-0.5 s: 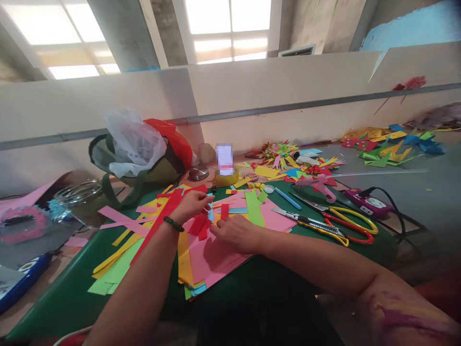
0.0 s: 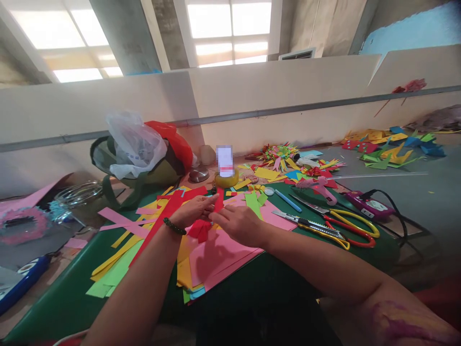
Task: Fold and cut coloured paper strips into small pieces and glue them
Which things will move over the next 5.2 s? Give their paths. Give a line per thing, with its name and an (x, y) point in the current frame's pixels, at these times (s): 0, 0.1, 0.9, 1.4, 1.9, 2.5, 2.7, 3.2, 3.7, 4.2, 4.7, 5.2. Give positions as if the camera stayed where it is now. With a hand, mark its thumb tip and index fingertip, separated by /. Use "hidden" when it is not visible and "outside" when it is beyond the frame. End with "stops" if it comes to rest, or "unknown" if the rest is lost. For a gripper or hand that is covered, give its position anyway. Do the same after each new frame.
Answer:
short red paper strip: (219, 200) (212, 208) (223, 213) (221, 209) (220, 209) (221, 208) (221, 196) (216, 194) (212, 196) (213, 200) (218, 204) (211, 199)
yellow and black utility knife: (313, 226) (313, 226) (313, 226) (313, 226) (313, 226) (313, 226) (313, 226) (313, 226) (308, 224) (284, 216) (274, 219) (260, 237)
right hand: (219, 219)/(212, 218) (218, 224)/(211, 226) (224, 204)/(224, 203) (223, 203)/(226, 192) (223, 203)/(226, 192) (223, 202)/(225, 192) (218, 206)/(222, 192) (227, 212)/(224, 200) (318, 231)/(322, 233) (291, 219)/(282, 212) (276, 220)/(267, 211) (271, 234)/(262, 227)

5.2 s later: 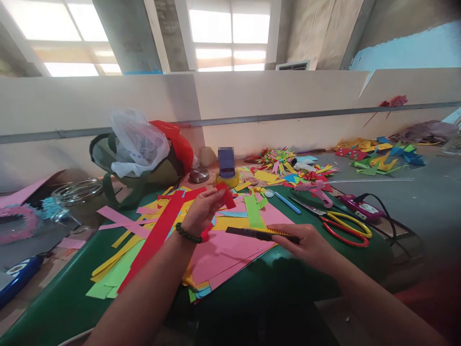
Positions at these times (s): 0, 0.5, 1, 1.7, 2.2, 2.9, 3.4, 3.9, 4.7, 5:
short red paper strip: (226, 196) (202, 192) (203, 220) hidden hidden hidden hidden hidden hidden hidden
yellow and black utility knife: (268, 235) (303, 218) (306, 219) (312, 222) stops
bunch of red paper pieces: (206, 233) (206, 233) (206, 233) (202, 226) (209, 207) (213, 196) (185, 192) (192, 194) (201, 196) (212, 206)
left hand: (229, 189)/(227, 192) (208, 188)/(206, 186) (207, 218)/(205, 214) (210, 229)/(202, 217) (217, 205)/(212, 204) (217, 185)/(220, 187) (195, 195)/(189, 195) unknown
right hand: (276, 233)/(266, 227) (309, 219)/(310, 221) (261, 203)/(260, 201) (235, 201)/(236, 204) (223, 204)/(224, 210) (226, 196)/(234, 208) (231, 194)/(236, 204) (215, 219)/(211, 216) (231, 191)/(232, 195) (217, 215)/(220, 212)

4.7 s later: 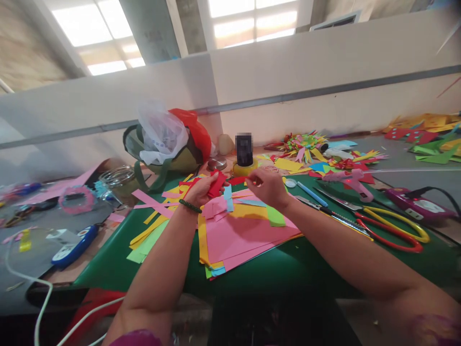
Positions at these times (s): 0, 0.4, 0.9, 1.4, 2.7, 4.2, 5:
bunch of red paper pieces: (216, 184) (225, 193) (211, 186) (215, 200) hidden hidden hidden
green paper strip: (274, 215) (274, 215) (274, 208) (273, 206) (278, 200) (274, 194) (274, 194)
small green paper cutout: hidden hidden hidden hidden (276, 176) (286, 149) (278, 154)
light blue paper strip: (228, 198) (228, 198) (228, 198) (228, 198) hidden (250, 176) (246, 191)
left hand: (219, 172)/(225, 177) (241, 191)/(234, 192) (226, 187)/(217, 184) (222, 208)/(221, 200) (246, 199)/(248, 204) (251, 188)/(250, 192) (243, 193)/(242, 188)
right hand: (246, 179)/(247, 183) (232, 203)/(235, 200) (269, 208)/(275, 204) (265, 201)/(270, 188) (276, 191)/(277, 187) (285, 152)/(289, 158) (279, 158)/(282, 161)

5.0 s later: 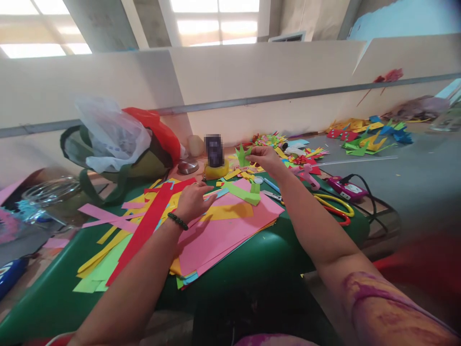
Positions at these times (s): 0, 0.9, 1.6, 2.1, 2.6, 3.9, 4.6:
small red paper piece: hidden hidden hidden hidden hidden (188, 190) (198, 190)
small green paper cutout: (243, 156) (244, 173) hidden hidden hidden hidden hidden
light blue paper strip: (216, 193) (195, 203) stops
left hand: (215, 195)/(213, 190) (212, 192)/(215, 195) (190, 191)/(185, 199) (189, 220)/(181, 215) (186, 207)/(183, 213) (194, 188)/(192, 196) (203, 192)/(205, 187)
right hand: (244, 159)/(247, 161) (248, 178)/(244, 169) (219, 207)/(219, 209) (218, 208)/(218, 212) (212, 210)/(213, 212) (207, 162)/(221, 152) (214, 162)/(219, 153)

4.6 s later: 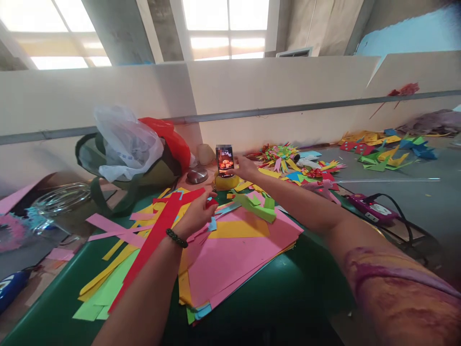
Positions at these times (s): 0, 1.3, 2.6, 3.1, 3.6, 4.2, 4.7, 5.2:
small red paper piece: (211, 203) hidden (234, 210) (239, 224) (237, 220) (247, 240) (249, 232) (247, 234)
left hand: (217, 205)/(218, 199) (219, 213)/(223, 204) (245, 219)/(234, 186) (244, 223)/(241, 225) (242, 214)/(239, 217) (252, 238)/(246, 236) (249, 240)/(251, 244) (248, 240)/(253, 244)
right hand: (227, 173)/(231, 163) (221, 161)/(228, 161) (234, 213)/(236, 211) (240, 214)/(241, 214) (242, 225)/(237, 221) (302, 207)/(304, 209) (321, 193)/(327, 196) unknown

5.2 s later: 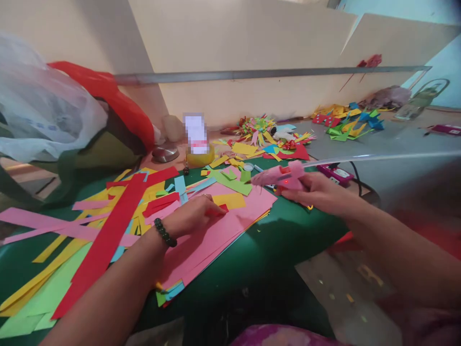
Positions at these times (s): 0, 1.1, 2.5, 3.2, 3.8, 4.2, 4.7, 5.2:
small red paper piece: (220, 210) (217, 209) (219, 209) (213, 197) (222, 198) (224, 200) (229, 205) (229, 208)
pink hot glue gun: hidden (251, 201) (276, 170) (273, 183) stops
left hand: (221, 216)/(228, 219) (224, 212)/(223, 219) (217, 213)/(223, 214) (217, 200)/(213, 204) (227, 201)/(218, 203) (228, 200)/(225, 208) (230, 207)/(230, 216) (230, 207)/(228, 220)

